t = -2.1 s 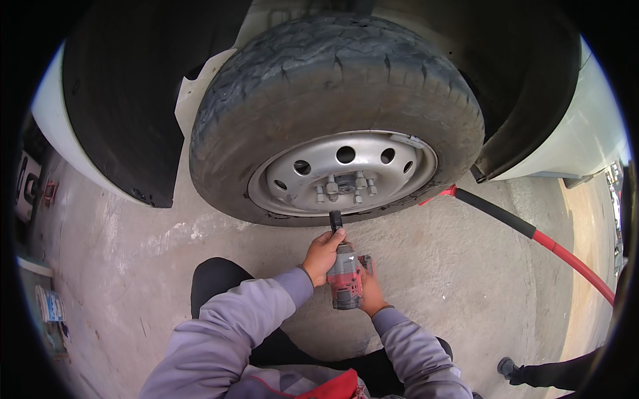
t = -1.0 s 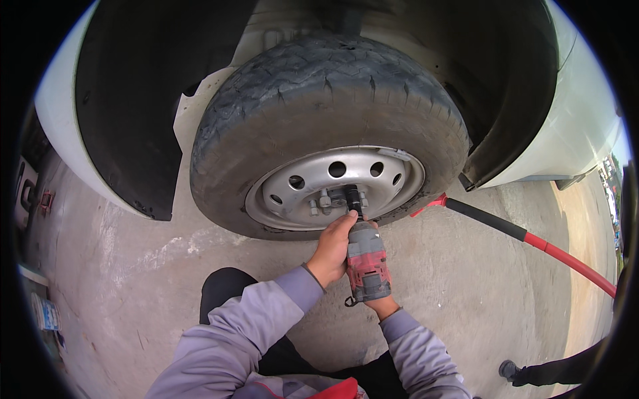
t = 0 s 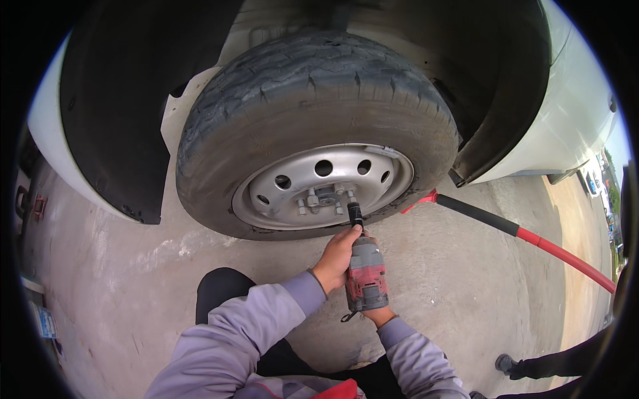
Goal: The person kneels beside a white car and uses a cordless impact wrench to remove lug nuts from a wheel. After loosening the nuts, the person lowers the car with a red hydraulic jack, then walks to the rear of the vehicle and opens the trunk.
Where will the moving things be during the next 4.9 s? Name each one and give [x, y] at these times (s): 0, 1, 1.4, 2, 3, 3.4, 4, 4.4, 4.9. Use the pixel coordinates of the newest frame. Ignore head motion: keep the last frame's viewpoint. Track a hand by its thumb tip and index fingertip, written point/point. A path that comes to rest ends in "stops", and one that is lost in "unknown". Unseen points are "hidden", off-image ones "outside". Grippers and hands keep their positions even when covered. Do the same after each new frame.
red and gray cordless impact wrench: [365, 269] [347, 260] [340, 277] [329, 275] [321, 282] [304, 273] [296, 263] [295, 263] [297, 275]
left hand: [358, 226]/[369, 236] [346, 218]/[354, 228] [328, 236]/[340, 243] [315, 229]/[330, 236] [299, 238]/[317, 246] [292, 231]/[308, 238] [289, 221]/[301, 229] [289, 220]/[300, 229] [289, 233]/[302, 241]
right hand: [349, 287]/[351, 277] [337, 280]/[344, 258] [332, 298]/[335, 280] [322, 288]/[325, 278] [323, 300]/[327, 281] [310, 291]/[316, 276] [303, 283]/[309, 267] [304, 281]/[311, 266] [304, 291]/[311, 275]

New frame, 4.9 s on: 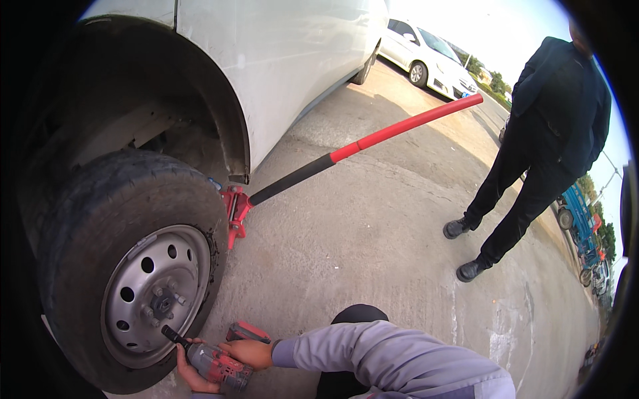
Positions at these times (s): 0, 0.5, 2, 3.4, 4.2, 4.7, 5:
red and gray cordless impact wrench: [215, 364] [231, 345] [232, 324] [232, 329] [227, 342] [206, 343] [199, 345]
left hand: [176, 343]/[189, 341] [197, 321]/[209, 322] [191, 304]/[203, 303] [195, 304]/[205, 306] [176, 316]/[192, 316] [161, 312]/[176, 316] [155, 311]/[171, 314]
right hand: [233, 367]/[224, 353] [249, 351]/[241, 339] [246, 332]/[235, 320] [244, 335]/[237, 321] [240, 348]/[225, 328] [214, 371]/[201, 356] [212, 363]/[201, 345]

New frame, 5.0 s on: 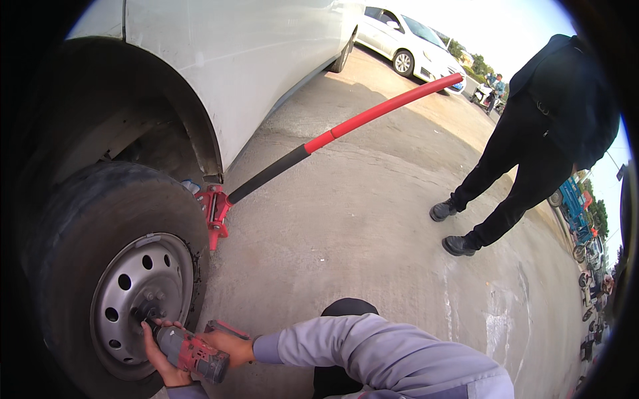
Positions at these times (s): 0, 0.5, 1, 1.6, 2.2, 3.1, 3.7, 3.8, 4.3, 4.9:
red and gray cordless impact wrench: [189, 351] [188, 349] [195, 349] [238, 344] [249, 336] [240, 337] [223, 338] [221, 341] [201, 348] [225, 342]
left hand: [142, 321]/[158, 323] [142, 316]/[157, 320] [153, 317]/[168, 322] [198, 317]/[214, 316] [215, 305]/[228, 304] [201, 305]/[214, 313] [184, 311]/[198, 314] [181, 312]/[196, 315] [162, 332]/[176, 325] [187, 313]/[202, 316]
right hand: [204, 368]/[191, 351] [210, 364]/[196, 345] [216, 362]/[202, 343] [361, 206]/[379, 199] unknown

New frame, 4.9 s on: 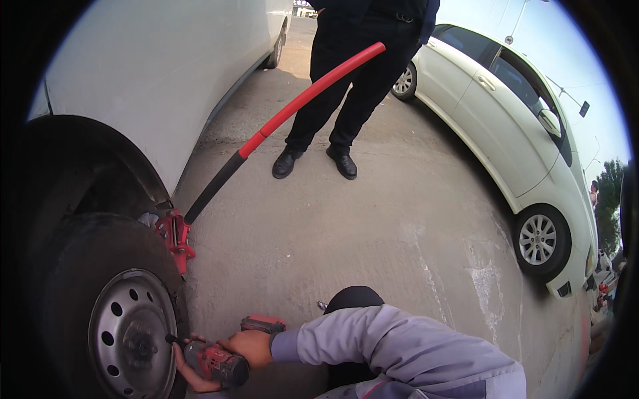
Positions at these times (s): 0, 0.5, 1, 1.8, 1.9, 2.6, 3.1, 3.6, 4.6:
red and gray cordless impact wrench: [213, 361] [211, 366] [189, 367] [178, 365] [180, 359] [223, 333] [215, 341] [202, 351] [201, 351]
left hand: [174, 343]/[187, 343] [164, 356]/[178, 353] [142, 356]/[155, 352] [138, 352]/[147, 345] [138, 352]/[148, 340] [155, 350]/[167, 341] [157, 347]/[170, 337] [161, 349]/[175, 340] [166, 355]/[180, 341]
right hand: [237, 364]/[225, 350] [230, 365]/[217, 353] [207, 372]/[194, 356] [202, 367]/[189, 350] [201, 361]/[187, 344] [220, 365]/[208, 350] [220, 365]/[210, 348] [223, 368]/[215, 352] [225, 373]/[214, 363]

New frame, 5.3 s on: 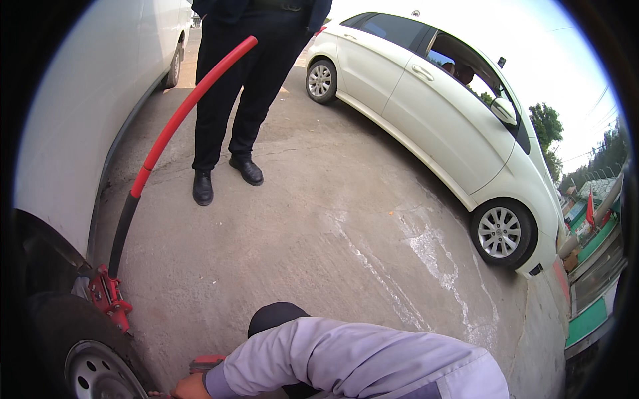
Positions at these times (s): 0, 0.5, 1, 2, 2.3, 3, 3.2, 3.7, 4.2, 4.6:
red and gray cordless impact wrench: [168, 394] outside outside outside outside outside outside outside outside outside
left hand: outside/[150, 392] outside outside outside outside outside outside outside outside outside

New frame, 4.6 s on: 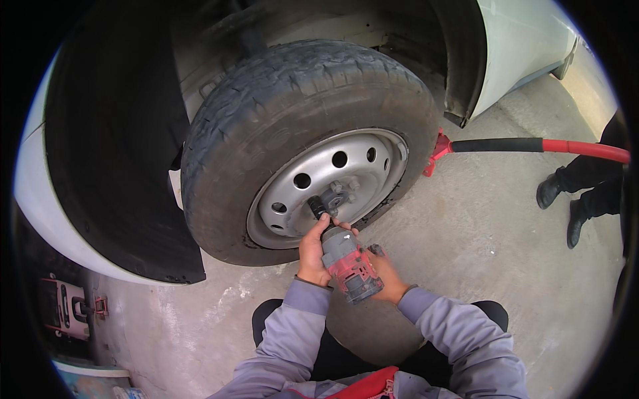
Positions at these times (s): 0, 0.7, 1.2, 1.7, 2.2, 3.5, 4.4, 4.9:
red and gray cordless impact wrench: [348, 262] [353, 265] [381, 263] [385, 255] [379, 252] [389, 247] [387, 243] [386, 267]
left hand: [325, 214]/[336, 223] [328, 217]/[340, 226] [362, 221]/[370, 230] [362, 215]/[370, 222] [358, 211]/[366, 220] [364, 205]/[379, 212] [364, 198]/[374, 207] [362, 220]/[373, 230]
right hand: [350, 280]/[354, 261] [364, 279]/[367, 257] [377, 282]/[377, 267] [366, 273]/[367, 262] [363, 269]/[361, 257] [375, 266]/[376, 250] [368, 261]/[368, 246] [368, 284]/[369, 271]

